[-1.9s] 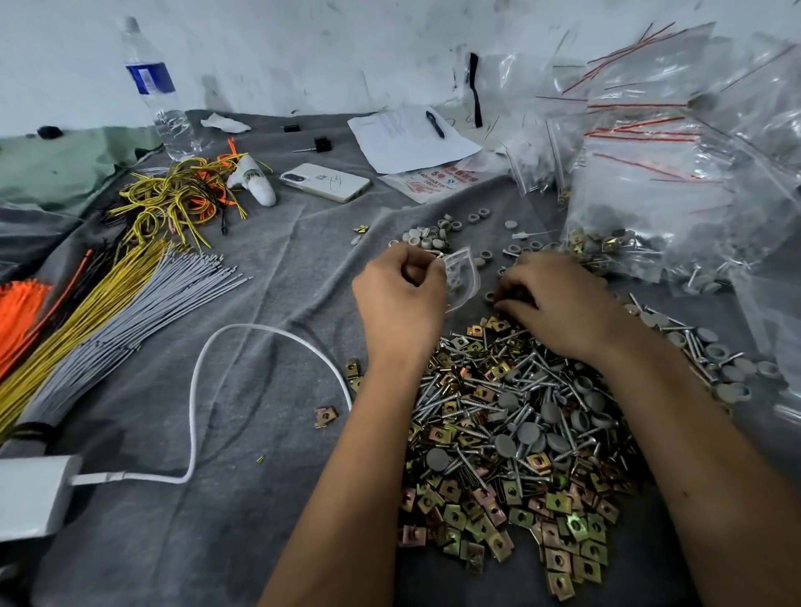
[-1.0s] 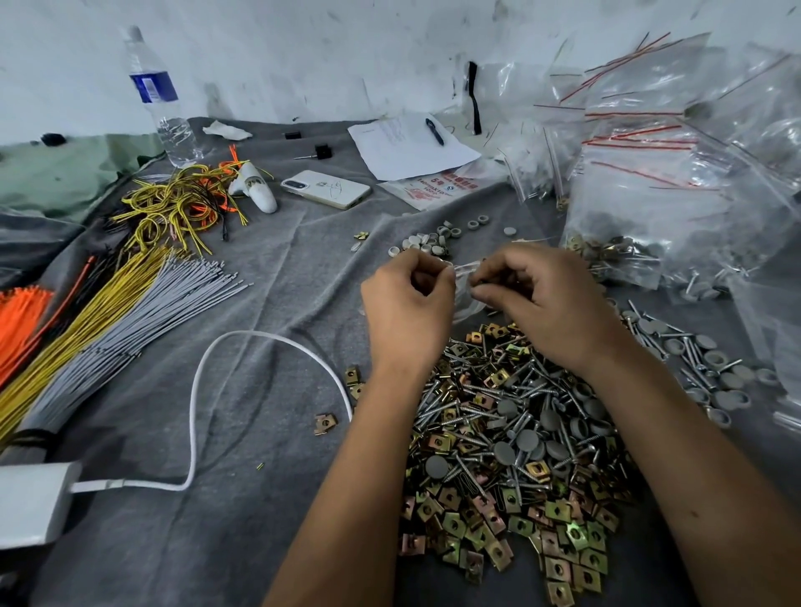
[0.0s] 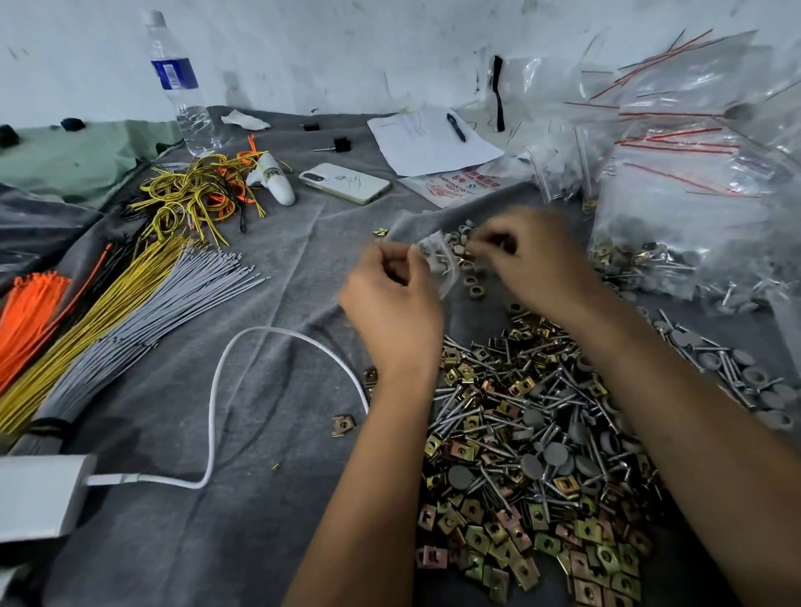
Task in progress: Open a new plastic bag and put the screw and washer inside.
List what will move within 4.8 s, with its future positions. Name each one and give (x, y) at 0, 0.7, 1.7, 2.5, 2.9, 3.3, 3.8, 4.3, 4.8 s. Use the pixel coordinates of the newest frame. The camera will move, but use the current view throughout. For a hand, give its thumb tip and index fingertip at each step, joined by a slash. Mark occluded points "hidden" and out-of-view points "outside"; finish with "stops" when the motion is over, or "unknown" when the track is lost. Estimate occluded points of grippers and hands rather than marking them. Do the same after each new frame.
small clear zip bag: (436, 264) (527, 248) (562, 267) (529, 287) (518, 316) (516, 295) (517, 322) (524, 325) (522, 302)
left hand: (409, 250)/(419, 258) (489, 133)/(490, 159) (497, 363)/(507, 323) (492, 253)/(496, 260) (514, 277)/(503, 284) (502, 268)/(498, 275) (507, 280)/(501, 288) (515, 293)/(508, 296) (492, 276)/(485, 280)
right hand: (468, 248)/(468, 241) (524, 242)/(516, 238) (611, 204)/(589, 210) (580, 231)/(575, 226) (527, 272)/(523, 260) (537, 269)/(538, 259) (523, 281)/(520, 275) (520, 282)/(520, 280) (553, 255)/(552, 253)

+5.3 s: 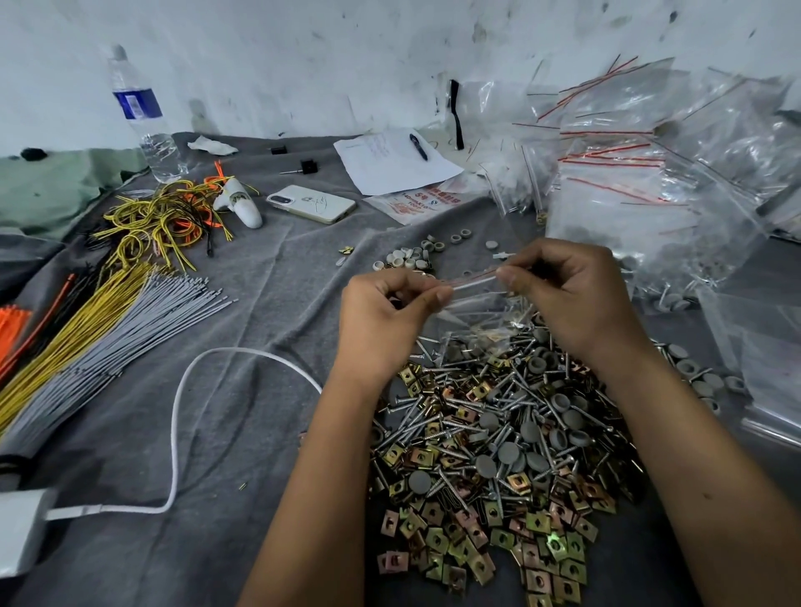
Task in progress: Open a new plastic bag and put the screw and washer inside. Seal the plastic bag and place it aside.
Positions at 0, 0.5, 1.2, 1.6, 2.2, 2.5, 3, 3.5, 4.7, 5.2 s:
small clear zip bag: (478, 315) (479, 306) (682, 141) hidden hidden hidden hidden hidden hidden hidden
small clear zip bag: hidden hidden hidden (770, 346) (704, 239) (542, 224) (424, 264) (457, 314) (460, 326) (465, 273)
left hand: (449, 293)/(446, 294) (452, 274)/(450, 282) (676, 211)/(651, 178) (686, 228)/(647, 196) (702, 184)/(680, 225) (526, 263)/(525, 259) (443, 269)/(429, 294) (461, 277)/(459, 297) (457, 286)/(453, 309) (455, 286)/(443, 305)
right hand: (496, 273)/(500, 266) (498, 271)/(497, 261) (697, 155)/(701, 143) (752, 373)/(767, 330) (727, 235)/(756, 217) (568, 230)/(591, 227) (428, 319)/(450, 295) (463, 298)/(451, 305) (460, 299)/(458, 318) (467, 287)/(480, 268)

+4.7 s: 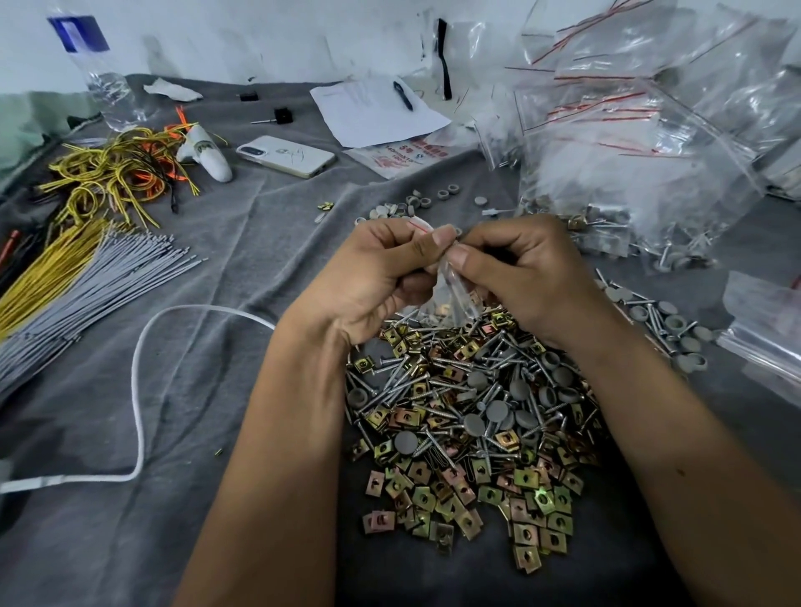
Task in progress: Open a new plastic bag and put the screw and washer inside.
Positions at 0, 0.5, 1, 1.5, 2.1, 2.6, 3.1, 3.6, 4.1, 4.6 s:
small clear zip bag: (448, 282) (455, 225) (455, 230) (362, 182) (290, 299) (439, 264) (455, 259) stops
left hand: (446, 238)/(441, 264) (444, 240)/(430, 260) (396, 250)/(414, 232) (325, 223)/(336, 202) (363, 253)/(371, 249) (421, 243)/(421, 254) (432, 235)/(437, 244) (421, 229)/(426, 238) stops
right hand: (448, 253)/(446, 274) (456, 241)/(471, 220) (486, 235)/(504, 247) (525, 295)/(536, 271) (503, 262)/(503, 258) (495, 256)/(492, 241) (462, 261)/(460, 232) (486, 264)/(475, 247) (465, 255)/(461, 238) (472, 248)/(475, 226)

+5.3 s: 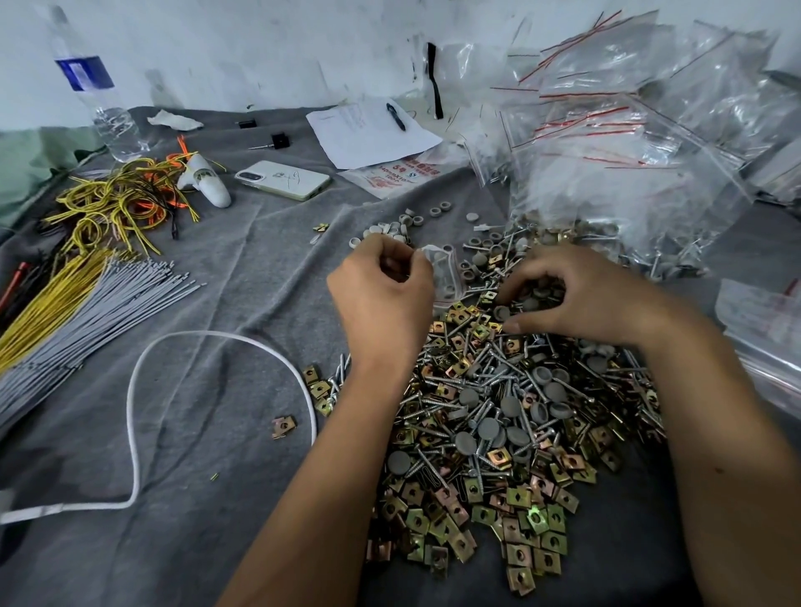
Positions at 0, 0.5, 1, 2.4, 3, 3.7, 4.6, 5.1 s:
right hand: (501, 328)/(497, 301) (469, 276)/(463, 258) (463, 265)/(471, 256) (490, 282)/(484, 273) (485, 244)/(480, 230) (474, 300)/(476, 286) (462, 267)/(449, 250) (459, 275)/(448, 253)

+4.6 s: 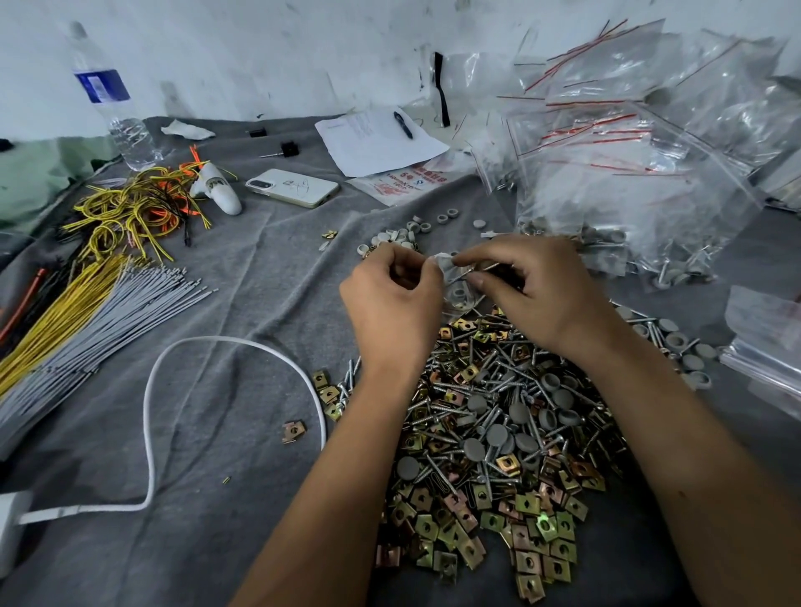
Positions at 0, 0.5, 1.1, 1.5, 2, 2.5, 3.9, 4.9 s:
small clear zip bag: (454, 283) (450, 279) (453, 277) (457, 281) (449, 272) (447, 281) (430, 282) (439, 270)
silver screw: hidden hidden (484, 262) (467, 263) hidden hidden hidden hidden
left hand: (429, 260)/(432, 268) (426, 259)/(429, 268) (427, 256)/(429, 264) (430, 256)/(433, 265) (425, 252)/(428, 262) (426, 246)/(425, 256) (411, 256)/(418, 259) (414, 244)/(425, 253)
right hand: (469, 274)/(456, 257) (467, 281)/(456, 261) (488, 243)/(496, 234) (458, 269)/(466, 259) (490, 229)/(489, 219) (448, 254)/(449, 245) (451, 273)/(445, 248) (530, 287)/(536, 255)

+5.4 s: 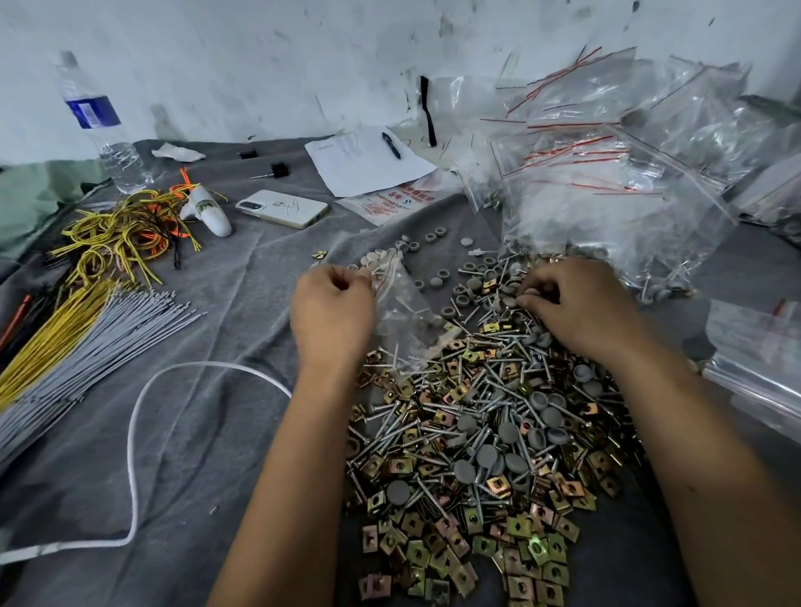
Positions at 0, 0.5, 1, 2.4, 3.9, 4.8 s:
small clear zip bag: (400, 307) (376, 285) (208, 236) (413, 310) (426, 317) (428, 320)
left hand: (361, 274)/(365, 299) (320, 269)/(352, 268) (297, 218)/(286, 226) (390, 283)/(392, 309) (402, 304)/(433, 288) (414, 319)/(414, 318)
right hand: (516, 295)/(517, 292) (512, 296)/(513, 290) (505, 295)/(509, 280) (488, 331)/(505, 316) (440, 302)/(438, 292) (449, 313)/(444, 298)

